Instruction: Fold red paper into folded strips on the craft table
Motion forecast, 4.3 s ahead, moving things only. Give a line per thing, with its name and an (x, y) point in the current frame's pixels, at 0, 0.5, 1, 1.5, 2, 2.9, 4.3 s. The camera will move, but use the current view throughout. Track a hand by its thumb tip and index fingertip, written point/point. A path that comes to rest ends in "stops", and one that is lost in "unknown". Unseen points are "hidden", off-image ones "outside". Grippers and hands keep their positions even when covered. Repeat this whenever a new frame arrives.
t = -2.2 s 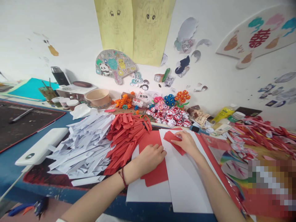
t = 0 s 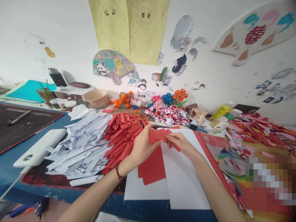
small red paper rectangle: (158, 136) (157, 136) (157, 136) (154, 136) (158, 145) (159, 147) (160, 151)
left hand: (161, 141)/(155, 126) (165, 144)/(158, 127) (163, 144)/(159, 128) (162, 139)/(159, 131) (164, 150)/(159, 152) (162, 139)/(164, 149) (163, 141)/(157, 149)
right hand: (167, 136)/(166, 143) (165, 137)/(165, 146) (166, 137)/(165, 144) (166, 136)/(162, 141) (162, 143)/(158, 134) (163, 140)/(160, 138) (164, 140)/(163, 143)

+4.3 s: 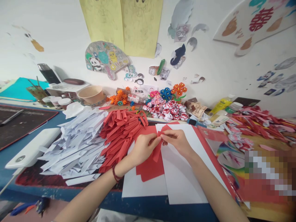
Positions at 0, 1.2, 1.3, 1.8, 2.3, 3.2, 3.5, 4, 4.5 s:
small red paper rectangle: (157, 148) (160, 151) (160, 151) (161, 153) (161, 154) (164, 149) stops
left hand: (160, 138)/(155, 146) (161, 138)/(154, 148) (162, 139)/(155, 149) (167, 148)/(155, 151) (166, 144)/(154, 150) (167, 144)/(162, 150) (167, 145)/(161, 150) (167, 144)/(162, 150) (161, 137)/(160, 142)
right hand: (162, 137)/(161, 139) (162, 136)/(163, 140) (162, 136)/(163, 141) (163, 138)/(166, 143) (164, 137)/(164, 142) (167, 135)/(168, 140) stops

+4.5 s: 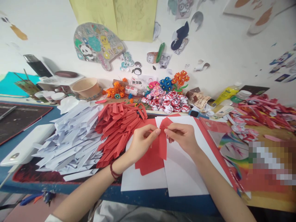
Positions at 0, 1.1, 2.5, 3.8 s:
small red paper rectangle: (162, 144) (159, 132) (153, 118) (160, 120)
left hand: (160, 131)/(159, 136) (157, 122)/(156, 125) (154, 109)/(155, 113) (160, 113)/(160, 118)
right hand: (165, 131)/(166, 135) (162, 121)/(161, 125) (157, 112)/(156, 116) (163, 108)/(163, 112)

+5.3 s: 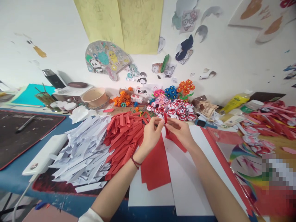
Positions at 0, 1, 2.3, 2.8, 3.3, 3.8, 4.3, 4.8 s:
small red paper rectangle: (166, 123) (159, 145) (161, 147) stops
left hand: (163, 122)/(163, 122) (156, 135)/(154, 138) (156, 138)/(156, 141) (157, 138)/(157, 140) (155, 139)/(157, 140) stops
right hand: (167, 125)/(166, 119) (163, 137)/(165, 142) (166, 138)/(163, 139) (165, 138)/(163, 139) (164, 140)/(162, 140) stops

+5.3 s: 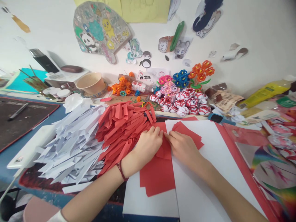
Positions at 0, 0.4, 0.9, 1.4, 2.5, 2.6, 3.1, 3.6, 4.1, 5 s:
right hand: (172, 139)/(166, 137) (171, 138)/(166, 135) (170, 136)/(167, 133) (172, 134)/(172, 137) (171, 133)/(172, 138) (171, 133)/(173, 138) (171, 133)/(173, 140) (170, 133)/(171, 140) (169, 136)/(167, 135) (172, 136)/(171, 138)

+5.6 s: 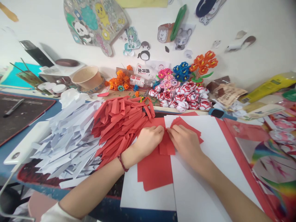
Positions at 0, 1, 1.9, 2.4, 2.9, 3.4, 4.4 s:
left hand: (159, 134)/(159, 135) (161, 133)/(160, 135) (160, 133)/(159, 135) (160, 134)/(162, 130) (157, 136)/(164, 127) (155, 139)/(164, 127) (155, 141)/(158, 135)
right hand: (171, 131)/(171, 135) (171, 133)/(168, 134) (172, 135)/(168, 132) (171, 135)/(169, 133) (171, 135)/(169, 134) (173, 136)/(175, 139) (172, 138)/(168, 134)

